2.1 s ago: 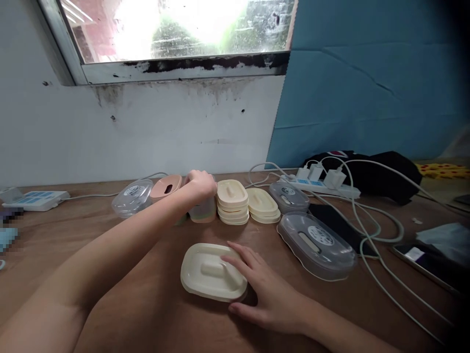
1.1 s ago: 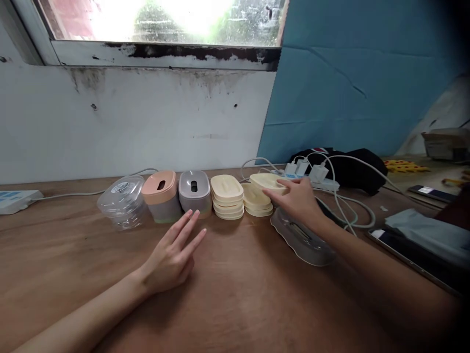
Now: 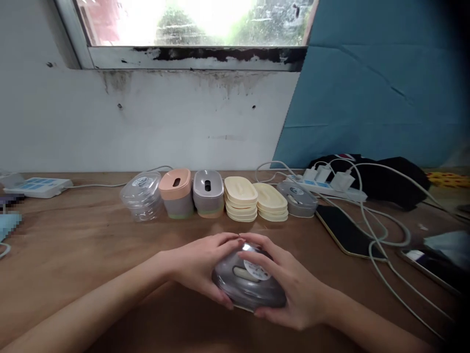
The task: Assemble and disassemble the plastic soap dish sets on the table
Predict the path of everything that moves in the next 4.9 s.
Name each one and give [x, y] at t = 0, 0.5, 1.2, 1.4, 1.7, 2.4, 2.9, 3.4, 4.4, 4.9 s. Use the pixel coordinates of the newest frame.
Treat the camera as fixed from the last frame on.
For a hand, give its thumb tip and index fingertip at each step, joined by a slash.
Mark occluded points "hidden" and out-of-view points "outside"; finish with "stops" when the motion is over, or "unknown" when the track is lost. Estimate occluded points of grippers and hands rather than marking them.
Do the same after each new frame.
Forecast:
clear soap dish lid with sticker: [250, 275] [233, 252] [146, 182] [146, 182] [146, 182] [140, 184] stops
grey slotted soap dish insert: [248, 279] [235, 269] [234, 265] [233, 264] [232, 263] [236, 263] [235, 263] [251, 230] [206, 180] [207, 180]
left hand: [230, 308]/[249, 239] [228, 273]/[232, 224] [158, 184]/[141, 170] [158, 188]/[142, 170] [158, 188]/[140, 166] [232, 299]/[241, 238] [229, 297]/[240, 241] [233, 261]/[225, 210] [242, 298]/[239, 254] [242, 296]/[240, 253]
right hand: [257, 312]/[239, 253] [248, 291]/[253, 216] [247, 294]/[240, 228] [249, 300]/[233, 236] [248, 296]/[233, 236] [247, 294]/[234, 233] [245, 296]/[232, 234] [261, 250]/[252, 217] [205, 191]/[208, 188] [202, 195]/[198, 184]

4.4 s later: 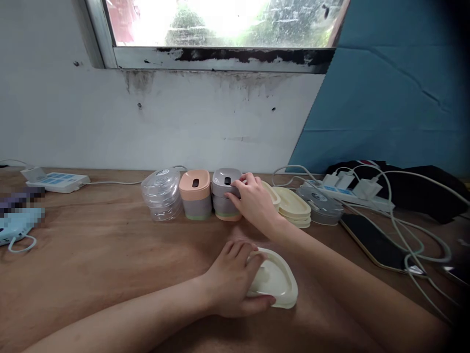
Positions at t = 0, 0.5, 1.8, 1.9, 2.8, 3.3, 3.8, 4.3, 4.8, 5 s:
cream soap dish tray: [269, 277] [269, 278] [268, 277] [271, 277] [287, 195] [288, 196] [292, 195] stops
clear soap dish lid with sticker: [321, 202] [321, 202] [321, 202] [321, 202] [321, 202] [321, 202] [321, 202] [321, 202] [318, 196] [329, 190]
grey slotted soap dish insert: [321, 206] [321, 206] [321, 206] [321, 206] [321, 206] [321, 206] [321, 206] [321, 206] [318, 200] [329, 193]
left hand: [276, 308]/[268, 261] [276, 306]/[268, 260] [271, 301]/[267, 258] [261, 274]/[258, 253] [246, 243]/[246, 240] [248, 247]/[249, 242] [248, 251]/[251, 243] [249, 252]/[252, 243] [248, 250]/[249, 242] [247, 250]/[248, 242]
right hand: [228, 193]/[231, 190] [225, 197]/[220, 185] [242, 216]/[235, 193] [257, 252]/[244, 220] [280, 204]/[289, 192] [286, 209]/[288, 202] [262, 207]/[258, 197] [271, 212]/[264, 206] [308, 206]/[318, 194] [323, 199]/[338, 186]

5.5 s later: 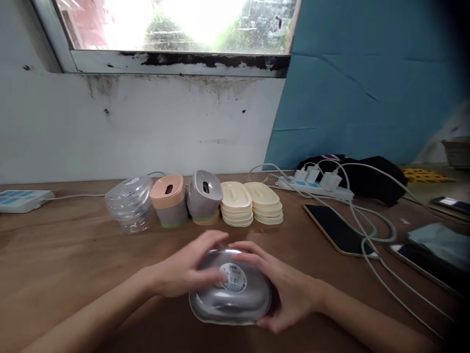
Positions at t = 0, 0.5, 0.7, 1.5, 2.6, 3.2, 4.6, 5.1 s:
clear soap dish lid with sticker: [231, 284] [202, 207] [120, 157] [132, 184] [134, 187] [122, 191] stops
grey slotted soap dish insert: [231, 290] [227, 283] [226, 282] [225, 282] [223, 281] [225, 276] [218, 238] [216, 250]
cream soap dish tray: hidden [225, 289] [224, 288] [223, 288] [221, 287] [224, 279] [234, 268] [266, 261]
left hand: [219, 267]/[229, 232] [188, 241]/[194, 192] [132, 168]/[115, 155] [136, 179]/[126, 176] [149, 198]/[125, 177] [224, 314]/[233, 242] [220, 264]/[212, 246] [222, 278]/[211, 258]
right hand: [266, 326]/[232, 260] [257, 312]/[239, 235] [258, 312]/[237, 240] [257, 312]/[233, 244] [255, 316]/[229, 247] [244, 318]/[226, 240] [238, 289]/[234, 222] [292, 292]/[259, 237]

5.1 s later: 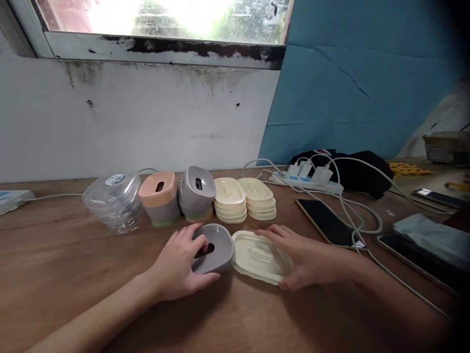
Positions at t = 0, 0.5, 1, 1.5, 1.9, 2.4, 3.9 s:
grey slotted soap dish insert: [210, 248] [211, 248] [214, 249] [165, 159] [160, 174] [158, 181] [159, 180]
cream soap dish tray: [261, 257] [272, 175] [255, 186] stops
left hand: [216, 276]/[205, 256] [216, 272]/[203, 262] [216, 276]/[206, 258] [175, 174]/[159, 172] [178, 174]/[164, 177] [180, 172]/[164, 186] [76, 206]/[75, 205]
right hand: [286, 287]/[253, 233] [267, 190]/[281, 179] [245, 191]/[261, 188] [239, 216]/[233, 193] [195, 207]/[192, 185] [194, 199]/[187, 181] [198, 290]/[182, 274]

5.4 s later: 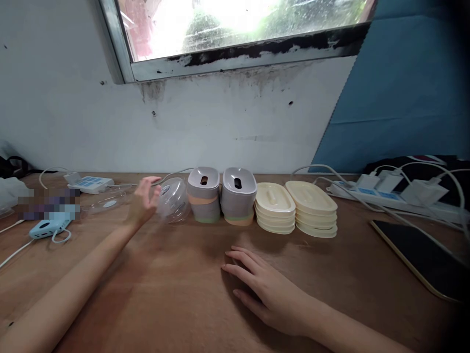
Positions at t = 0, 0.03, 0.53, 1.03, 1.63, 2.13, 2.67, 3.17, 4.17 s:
stack of clear lids: [171, 199] [171, 199] [169, 199] [167, 203] [166, 267] [167, 257] [169, 254] stops
left hand: [162, 186]/[162, 179] [157, 182]/[158, 177] [165, 175]/[171, 191] [164, 183]/[165, 184] [189, 250]/[174, 222] [182, 256]/[172, 236] [172, 240]/[161, 206] [167, 182]/[165, 181] [143, 196]/[143, 192]
right hand: [239, 292]/[222, 272] [239, 292]/[222, 272] [239, 289]/[222, 270] [239, 291]/[222, 271] [239, 291]/[222, 271] [239, 291]/[222, 271] [238, 290]/[221, 271] [238, 288]/[222, 271] [236, 284]/[218, 251]

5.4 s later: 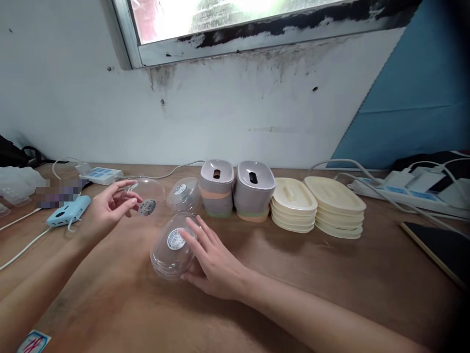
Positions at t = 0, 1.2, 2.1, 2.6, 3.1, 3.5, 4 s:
clear soap dish lid with sticker: [145, 198] hidden [188, 265] [202, 295] [183, 246] [184, 240] [185, 240]
stack of clear lids: [175, 249] [174, 243] [188, 283] [203, 303] [183, 252] [183, 246] [186, 247]
clear soap dish lid with sticker: [175, 244] [174, 240] [187, 272] [202, 298] [183, 249] [184, 243] [185, 243]
clear soap dish lid with sticker: hidden [134, 176] [187, 259] [200, 289] [182, 243] [183, 237] [184, 237]
left hand: [139, 199]/[139, 186] [134, 174]/[133, 177] [191, 237]/[177, 256] [183, 303]/[200, 231] [172, 280]/[185, 220] [170, 275]/[180, 214] [286, 317]/[282, 262]
right hand: [186, 277]/[180, 231] [182, 281]/[184, 226] [197, 299]/[215, 222] outside/[220, 250] [183, 294]/[201, 213] [198, 297]/[212, 220] [302, 301]/[277, 261]

